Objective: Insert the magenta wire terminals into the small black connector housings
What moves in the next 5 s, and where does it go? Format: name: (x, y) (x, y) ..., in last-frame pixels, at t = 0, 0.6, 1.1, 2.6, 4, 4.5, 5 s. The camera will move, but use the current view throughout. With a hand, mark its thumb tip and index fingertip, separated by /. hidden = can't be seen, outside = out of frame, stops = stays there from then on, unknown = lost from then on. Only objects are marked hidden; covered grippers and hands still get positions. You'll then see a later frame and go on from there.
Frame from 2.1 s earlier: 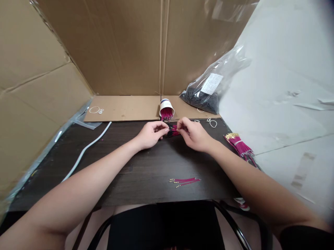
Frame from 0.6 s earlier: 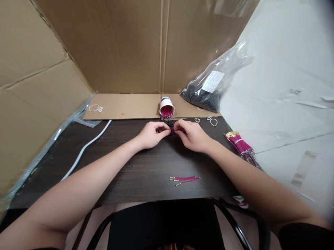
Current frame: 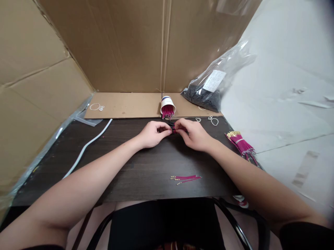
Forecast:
small bunch of magenta wires: (186, 178) (186, 178) (186, 178) (186, 178) (184, 179) (194, 160) (181, 141)
left hand: (173, 133)/(172, 134) (173, 133)/(172, 134) (171, 129)/(171, 125) (171, 132)/(170, 132) (171, 135)/(171, 136) (172, 139)/(172, 139) (171, 140)/(171, 139)
right hand: (179, 130)/(178, 131) (179, 131)/(177, 131) (180, 127)/(179, 128) (195, 146)/(194, 139) (188, 183)/(186, 175) (201, 158)/(200, 159) (186, 142)/(188, 143)

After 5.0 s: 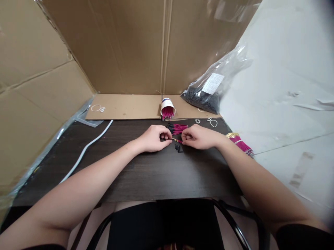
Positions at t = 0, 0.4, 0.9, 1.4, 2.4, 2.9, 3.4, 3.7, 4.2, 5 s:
left hand: (171, 141)/(171, 140) (171, 141)/(169, 141) (169, 134)/(168, 136) (169, 130)/(170, 128) stops
right hand: (186, 143)/(188, 145) (187, 142)/(187, 144) (180, 133)/(177, 132) (182, 127)/(181, 129) (181, 128)/(181, 130) (180, 129)/(179, 131) stops

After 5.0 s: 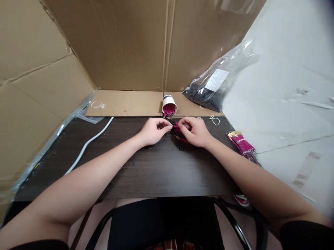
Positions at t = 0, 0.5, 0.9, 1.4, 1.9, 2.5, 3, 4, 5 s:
magenta wire with terminal: hidden hidden hidden hidden (181, 139) (182, 141) (184, 135) (183, 133) (179, 136)
left hand: (173, 128)/(172, 128) (173, 128)/(173, 126) (171, 127)/(169, 127) (172, 129)/(170, 129) (175, 140)/(175, 139) (176, 145)/(176, 145) (175, 144)/(179, 141) (171, 142)/(172, 142) (173, 143)/(174, 144)
right hand: (180, 125)/(180, 129) (181, 125)/(181, 127) (183, 122)/(182, 124) (183, 126)/(184, 127) (185, 139)/(186, 142) (185, 140)/(187, 143) (187, 136)/(189, 138) (187, 132)/(186, 134) (182, 135)/(184, 136)

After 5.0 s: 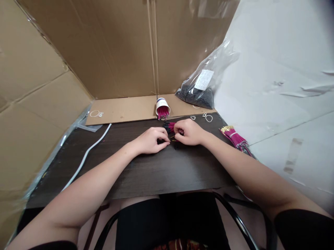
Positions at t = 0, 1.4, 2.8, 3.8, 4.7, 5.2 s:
magenta wire with terminal: (174, 136) (173, 132) (170, 131) (174, 125) hidden hidden
small black connector housing: (170, 142) (168, 133) (168, 132) hidden hidden hidden
left hand: (168, 143)/(170, 144) (167, 133)/(170, 132) (168, 132)/(169, 132) (165, 128)/(164, 130) (166, 129)/(164, 130) (171, 142)/(174, 141)
right hand: (177, 135)/(179, 135) (178, 131)/(178, 133) (175, 132)/(173, 133) (172, 125)/(171, 122) (171, 130)/(169, 125) (178, 129)/(177, 125)

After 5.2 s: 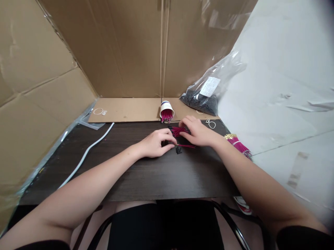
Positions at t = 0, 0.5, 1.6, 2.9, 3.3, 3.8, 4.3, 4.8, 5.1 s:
magenta wire with terminal: (186, 146) (179, 145) (175, 128) (173, 130) stops
left hand: (173, 146)/(176, 145) (174, 149)/(174, 150) (167, 128)/(167, 129) (169, 130)/(169, 132) stops
right hand: (181, 134)/(180, 129) (184, 145)/(184, 147) (176, 128)/(176, 130) (176, 130)/(176, 133) (175, 132)/(174, 135) stops

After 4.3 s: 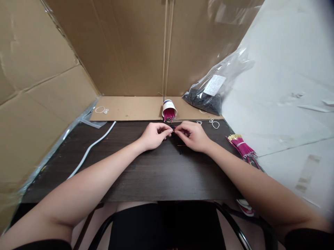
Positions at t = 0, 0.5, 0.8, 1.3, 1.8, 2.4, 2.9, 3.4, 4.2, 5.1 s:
magenta wire with terminal: (185, 146) (185, 146) (185, 146) (185, 146) (185, 146) (184, 145) (182, 130) (178, 133) (178, 133) (176, 134)
small black connector housing: hidden hidden hidden hidden hidden hidden (176, 147) (173, 133) stops
left hand: (173, 131)/(172, 133) (174, 132)/(173, 133) (173, 131)/(173, 133) (170, 134)/(170, 126) (170, 135)/(171, 130) (178, 151)/(183, 151) (176, 147)/(176, 149) (173, 132)/(172, 135) (174, 133)/(172, 135) (175, 134)/(174, 136)
right hand: (177, 131)/(176, 134) (177, 132)/(176, 135) (177, 133)/(177, 134) (179, 128)/(180, 129) (180, 130)/(183, 129) (185, 142)/(186, 145) (183, 131)/(182, 133) (181, 132)/(180, 135) (181, 134)/(179, 136) (178, 135)/(178, 138)

